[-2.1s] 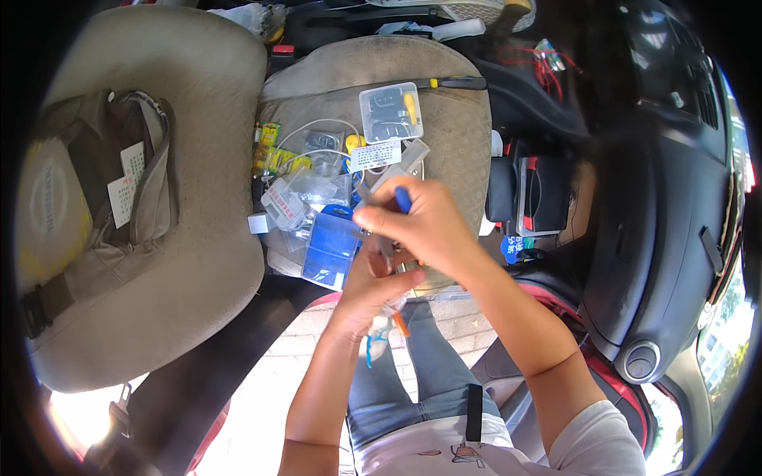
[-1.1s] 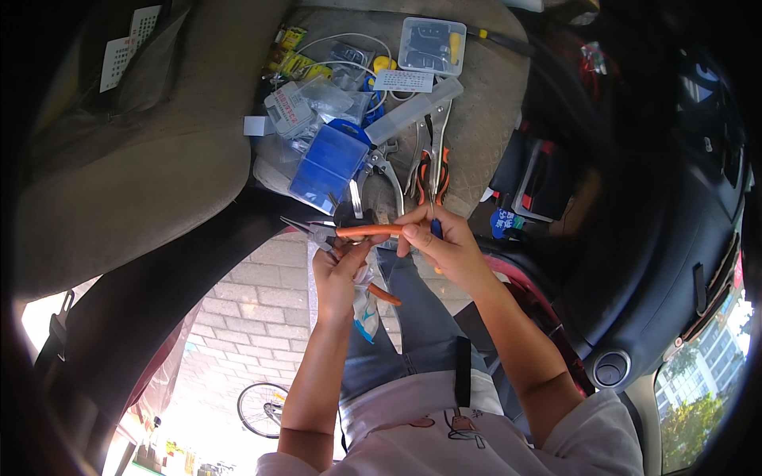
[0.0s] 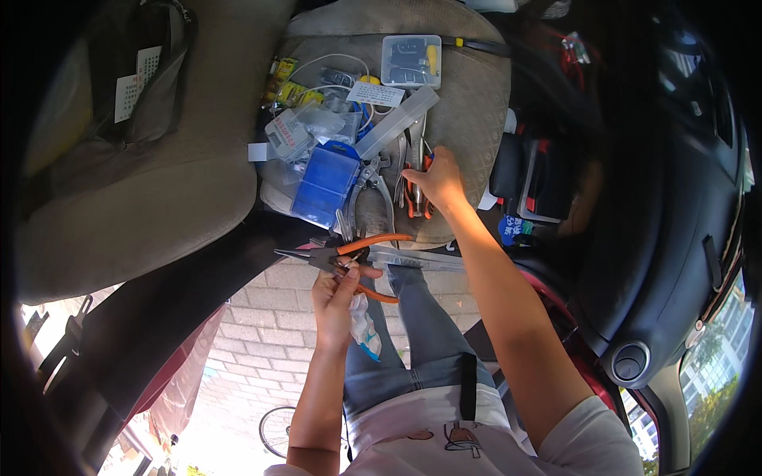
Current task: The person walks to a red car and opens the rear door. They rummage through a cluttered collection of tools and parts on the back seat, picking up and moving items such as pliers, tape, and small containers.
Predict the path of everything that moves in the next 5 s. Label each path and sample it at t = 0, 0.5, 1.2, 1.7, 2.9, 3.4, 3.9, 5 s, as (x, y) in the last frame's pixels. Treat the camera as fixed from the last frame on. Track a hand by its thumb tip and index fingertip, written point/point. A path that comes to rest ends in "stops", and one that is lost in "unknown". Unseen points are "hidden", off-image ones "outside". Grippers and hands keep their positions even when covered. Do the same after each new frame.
orange-handled snap ring pliers: (338, 258) (325, 264) (318, 258) (306, 255) (322, 245) (312, 259) (327, 238) (304, 253)
small blue screwdriver: (429, 162) (442, 173) (474, 203) hidden (449, 75) (434, 97) (431, 200) hidden
bunch of keys: (345, 244) (326, 247) (329, 246) (312, 240) (334, 230) (326, 247) (350, 232) (309, 239)
small white and teal plastic packet: (366, 332) (357, 338) (354, 329) (342, 323) (357, 314) (349, 326) (353, 314) (331, 324)
long translucent plastic case: (396, 123) (391, 128) (458, 115) (401, 35) (395, 32) stops
clear square box with black and yellow contents: (411, 61) (411, 61) (411, 61) (411, 61) (404, 62) (392, 62) (422, 64) (396, 60)
left hand: (353, 268)/(353, 264) (341, 277)/(341, 267) (332, 268)/(333, 257) (321, 266)/(323, 258) (335, 255)/(338, 247) (326, 266)/(328, 259) (344, 249)/(343, 241) (318, 267)/(317, 258)
right hand: (407, 173)/(434, 155) (413, 124)/(408, 106) (477, 116)/(431, 127) (439, 56)/(435, 27) (414, 73)/(438, 73) (401, 71)/(416, 74) (415, 190)/(411, 196) (387, 80)/(429, 74)

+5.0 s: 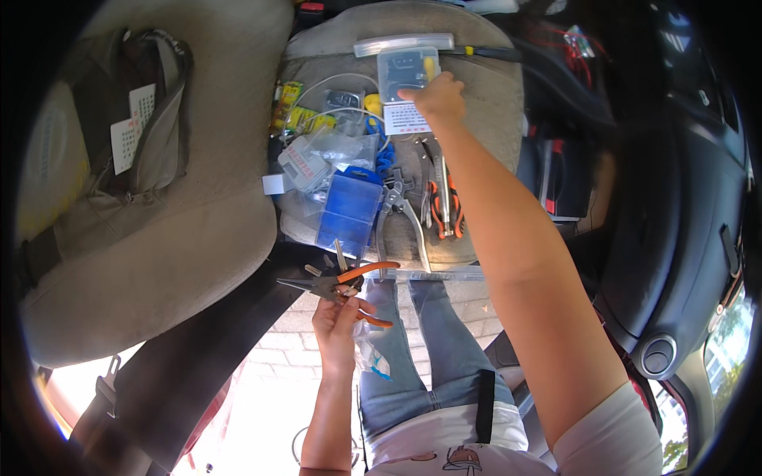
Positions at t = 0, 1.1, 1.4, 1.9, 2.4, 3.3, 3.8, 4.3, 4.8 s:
orange-handled snap ring pliers: (337, 287) (387, 275) (399, 274) (394, 280) (403, 275) (401, 275) (365, 298) (308, 297) (282, 288)
small blue screwdriver: hidden (520, 185) (531, 134) (536, 157) (513, 167) (472, 164) (424, 163) (367, 114) (322, 81)
bunch of keys: (341, 271) (404, 263) (414, 262) (408, 267) (418, 264) (413, 265) (358, 278) (303, 276) (278, 266)
small white and teal plastic packet: (371, 356) (421, 342) (441, 339) (439, 337) (446, 336) (446, 336) (404, 372) (334, 366) (307, 356)
clear square box with black and yellow contents: (408, 74) (502, 172) (514, 118) (523, 123) (496, 144) (524, 127) hidden hidden hidden
left hand: (353, 299)/(351, 291) (397, 284)/(398, 278) (410, 283)/(410, 277) (404, 291)/(407, 282) (415, 285)/(414, 278) (417, 290)/(416, 282) (381, 309)/(381, 300) (319, 309)/(320, 300) (293, 296)/(296, 289)
right hand: (401, 96)/(443, 85) (508, 171)/(509, 177) (517, 124)/(525, 125) (532, 130)/(528, 133) (509, 152)/(509, 154) (532, 144)/(538, 144) (409, 160)/(404, 148) (346, 120)/(353, 94) (318, 90)/(318, 81)

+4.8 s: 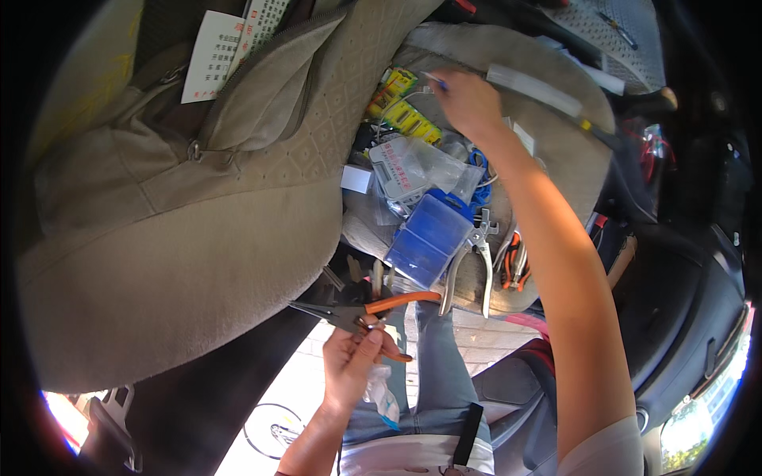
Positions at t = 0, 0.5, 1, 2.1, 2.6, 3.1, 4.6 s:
orange-handled snap ring pliers: (361, 318) (365, 314) (372, 318) (389, 322) (375, 327) (351, 326) (408, 307)
small blue screwdriver: (442, 86) (425, 75) (411, 67) (613, 166) (436, 99) (488, 116) (521, 329)
bunch of keys: (361, 292) (367, 288) (375, 291) (398, 295) (381, 299) (362, 299) (430, 296)
small white and teal plastic packet: (383, 399) (389, 384) (398, 388) (421, 403) (405, 403) (391, 397) (437, 390)
yellow battery blister card: (395, 86) (395, 86) (391, 93) (569, 150) stops
yellow battery blister card: (412, 121) (412, 121) (412, 121) (412, 121) (423, 111) (470, 143) (573, 142)
black key fob in clear bag: (463, 121) (463, 121) (463, 121) (463, 121) hidden hidden (535, 298)
left hand: (376, 332)/(377, 322) (380, 325)/(383, 318) (387, 329)/(389, 321) (405, 333)/(406, 325) (389, 337)/(392, 331) (368, 334)/(371, 325) (421, 314)/(431, 304)
right hand: (436, 94)/(435, 83) (419, 100)/(398, 95) (408, 81)/(415, 71) (598, 159)/(606, 166) (424, 114)/(435, 108) (459, 116)/(466, 111) (541, 287)/(517, 280)

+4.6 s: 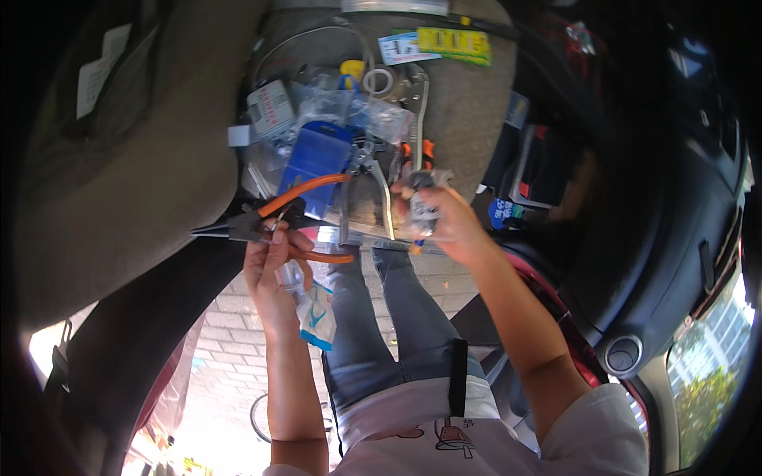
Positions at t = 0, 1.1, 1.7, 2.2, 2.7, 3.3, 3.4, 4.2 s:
orange-handled snap ring pliers: (260, 225) (331, 139) (331, 143) (348, 144) (359, 147) (347, 147) (347, 147) (360, 151)
small blue screwdriver: (419, 239) (423, 286) (418, 225) (417, 195) (440, 198) (452, 207) (452, 209) hidden
bunch of keys: (281, 211) (351, 139) (336, 139) (321, 144) (342, 144) (338, 144) (338, 144) (343, 149)
small white and teal plastic packet: (316, 314) (323, 237) (320, 230) (320, 237) (342, 229) (339, 228) (339, 228) (345, 232)
black key fob in clear bag: (424, 200) (443, 264) (438, 209) (440, 180) (460, 186) (478, 198) (476, 199) hidden
white cardboard box: hidden (483, 141) (483, 141) (483, 141) (485, 134) (492, 137) (492, 137) (459, 135)
left hand: (275, 231)/(286, 219) (336, 148)/(335, 142) (316, 149)/(323, 146) (300, 162)/(302, 156) (327, 154)/(332, 151) (323, 151)/(326, 153) (323, 151)/(327, 154) (329, 160)/(334, 160)
right hand: (426, 185)/(401, 185) (454, 258)/(446, 250) (442, 199)/(433, 201) (440, 171)/(431, 169) (467, 180)/(458, 176) (486, 194)/(473, 187) (482, 194)/(470, 187) (437, 172)/(441, 172)

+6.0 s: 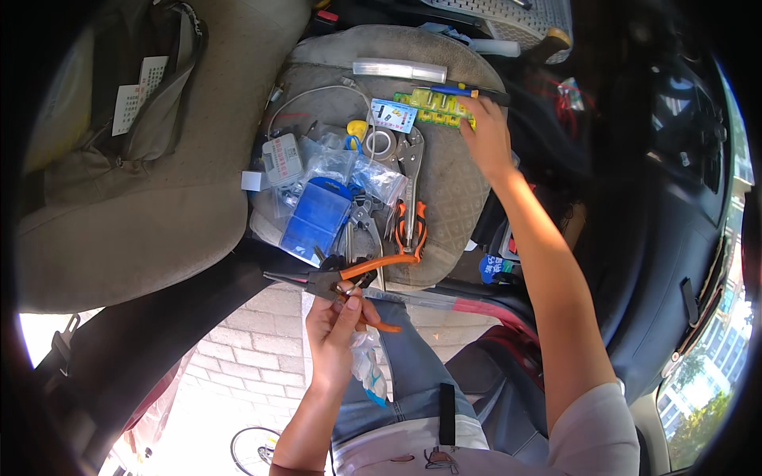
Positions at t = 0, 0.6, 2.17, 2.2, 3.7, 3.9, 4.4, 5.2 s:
orange-handled snap ring pliers: (338, 283) (377, 233) (438, 177) stops
bunch of keys: (346, 269) (389, 221) (271, 240) (268, 242) (244, 236) (263, 229) (333, 218) (358, 225)
small white and teal plastic packet: (369, 371) (377, 334) (301, 324) (298, 326) (266, 318) (280, 315) (336, 305) (368, 307)
small grey box with printed label: (282, 159) (282, 159) (282, 159) (282, 159) (296, 75) (380, 79) (495, 267) (469, 191)
small clear bag of parts: (380, 181) (380, 181) (380, 169) (380, 165) hidden hidden hidden hidden
left hand: (356, 295)/(357, 286) (386, 248)/(392, 246) (273, 261)/(273, 257) (270, 262)/(270, 259) (250, 255)/(250, 253) (261, 249)/(262, 247) (319, 237)/(319, 233) (345, 240)/(346, 237)
right hand: (465, 125)/(461, 105) (444, 230)/(433, 223) (383, 176)/(382, 166) (380, 171)/(379, 161) (359, 44)/(320, 54) (463, 62)/(372, 57) (480, 262)/(494, 252) (456, 211)/(459, 193)

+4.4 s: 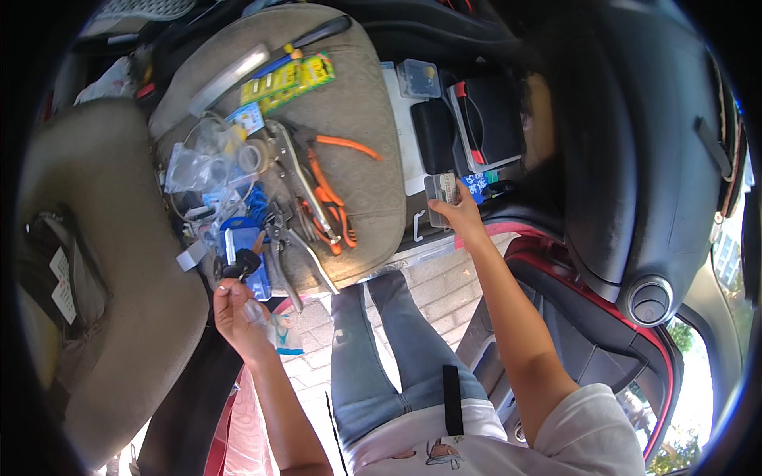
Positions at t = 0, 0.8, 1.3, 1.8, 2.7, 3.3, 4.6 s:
bunch of keys: (237, 263) (265, 251) (267, 248) (258, 254) (269, 280) (233, 340) (230, 340)
small white and teal plastic packet: (282, 333) (312, 319) (316, 318) (314, 322) (308, 353) (274, 401) (271, 404)
small grey box with printed label: (442, 199) (390, 129) (391, 125) (391, 128) hidden hidden hidden
blue plastic compartment box: (244, 252) (244, 252) (244, 252) (244, 252) (244, 252) (240, 247) (244, 161)
left hand: (234, 286)/(234, 283) (255, 275)/(257, 270) (259, 274)/(258, 269) (259, 278)/(256, 272) (274, 309)/(269, 306) (238, 355)/(245, 357) (238, 358)/(241, 357)
right hand: (427, 200)/(444, 178) (392, 155)/(384, 136) (391, 146)/(374, 133) (429, 161)/(447, 141) (264, 248)/(271, 238) (238, 245)/(247, 216) (202, 256)/(195, 233)

